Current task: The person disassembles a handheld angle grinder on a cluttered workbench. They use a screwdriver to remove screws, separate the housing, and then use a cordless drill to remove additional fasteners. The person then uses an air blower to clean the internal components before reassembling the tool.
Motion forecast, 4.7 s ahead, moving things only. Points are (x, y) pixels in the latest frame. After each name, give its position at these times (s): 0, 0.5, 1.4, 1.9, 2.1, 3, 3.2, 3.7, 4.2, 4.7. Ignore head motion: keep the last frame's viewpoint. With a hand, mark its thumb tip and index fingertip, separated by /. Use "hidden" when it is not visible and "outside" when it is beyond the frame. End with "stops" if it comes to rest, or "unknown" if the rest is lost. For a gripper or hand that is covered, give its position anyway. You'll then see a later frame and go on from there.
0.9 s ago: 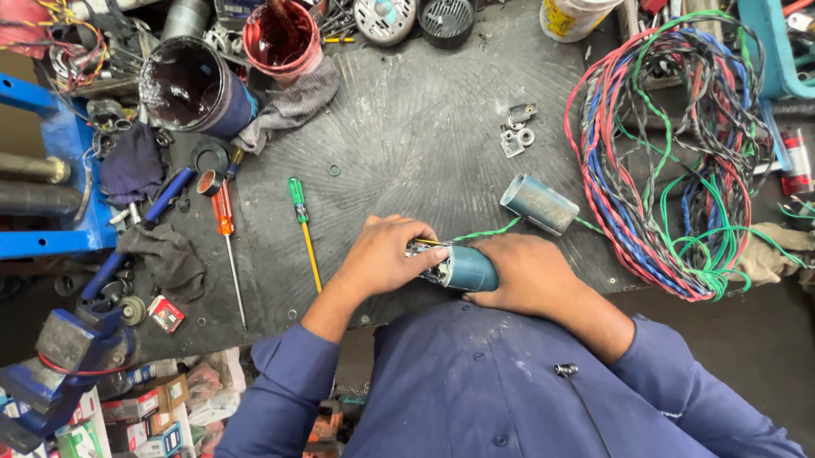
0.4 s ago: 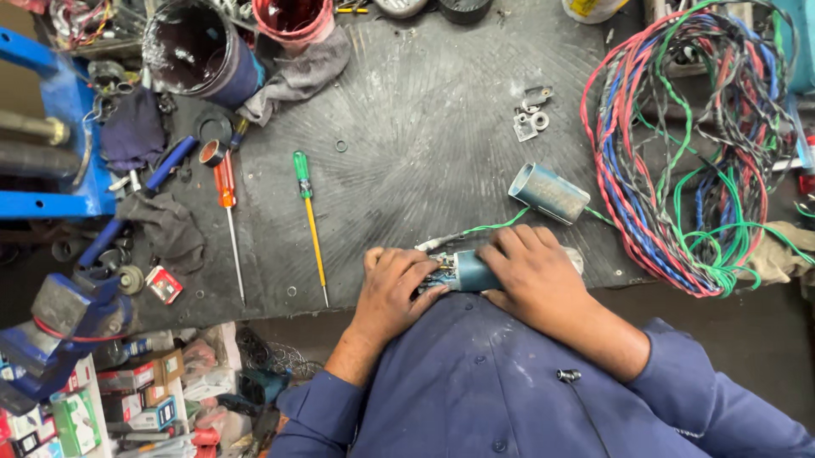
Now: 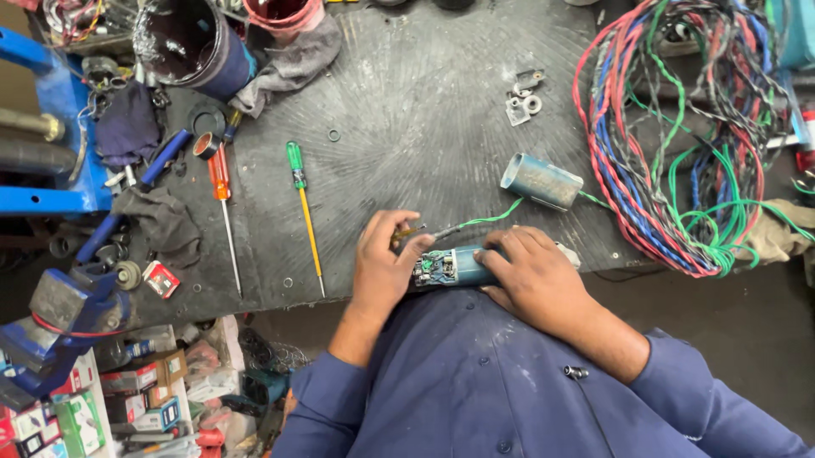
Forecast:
blue angle grinder body: (484, 265) (487, 269) (476, 236) (486, 230) (487, 231) (487, 222) (488, 221) (487, 226) (484, 223) (497, 224)
small yellow-shaft screwdriver with dark handle: (402, 234) (430, 240) (413, 269) (420, 249) (427, 245) (433, 236) (435, 238) (435, 248) (431, 248) (355, 233)
left hand: (430, 237)/(419, 222) (447, 230)/(454, 222) (414, 275)/(410, 263) (416, 257)/(412, 246) (421, 251)/(417, 242) (433, 241)/(422, 237) (437, 242)/(424, 242) (437, 254)/(424, 253) (425, 252)/(415, 249) (366, 223)/(355, 220)
right hand: (486, 295)/(479, 255) (491, 298)/(483, 261) (476, 277)/(464, 216) (468, 268)/(480, 214) (471, 267)/(482, 214) (474, 257)/(476, 197) (473, 258)/(475, 198) (469, 256)/(473, 203) (460, 257)/(487, 212) (520, 193)/(471, 230)

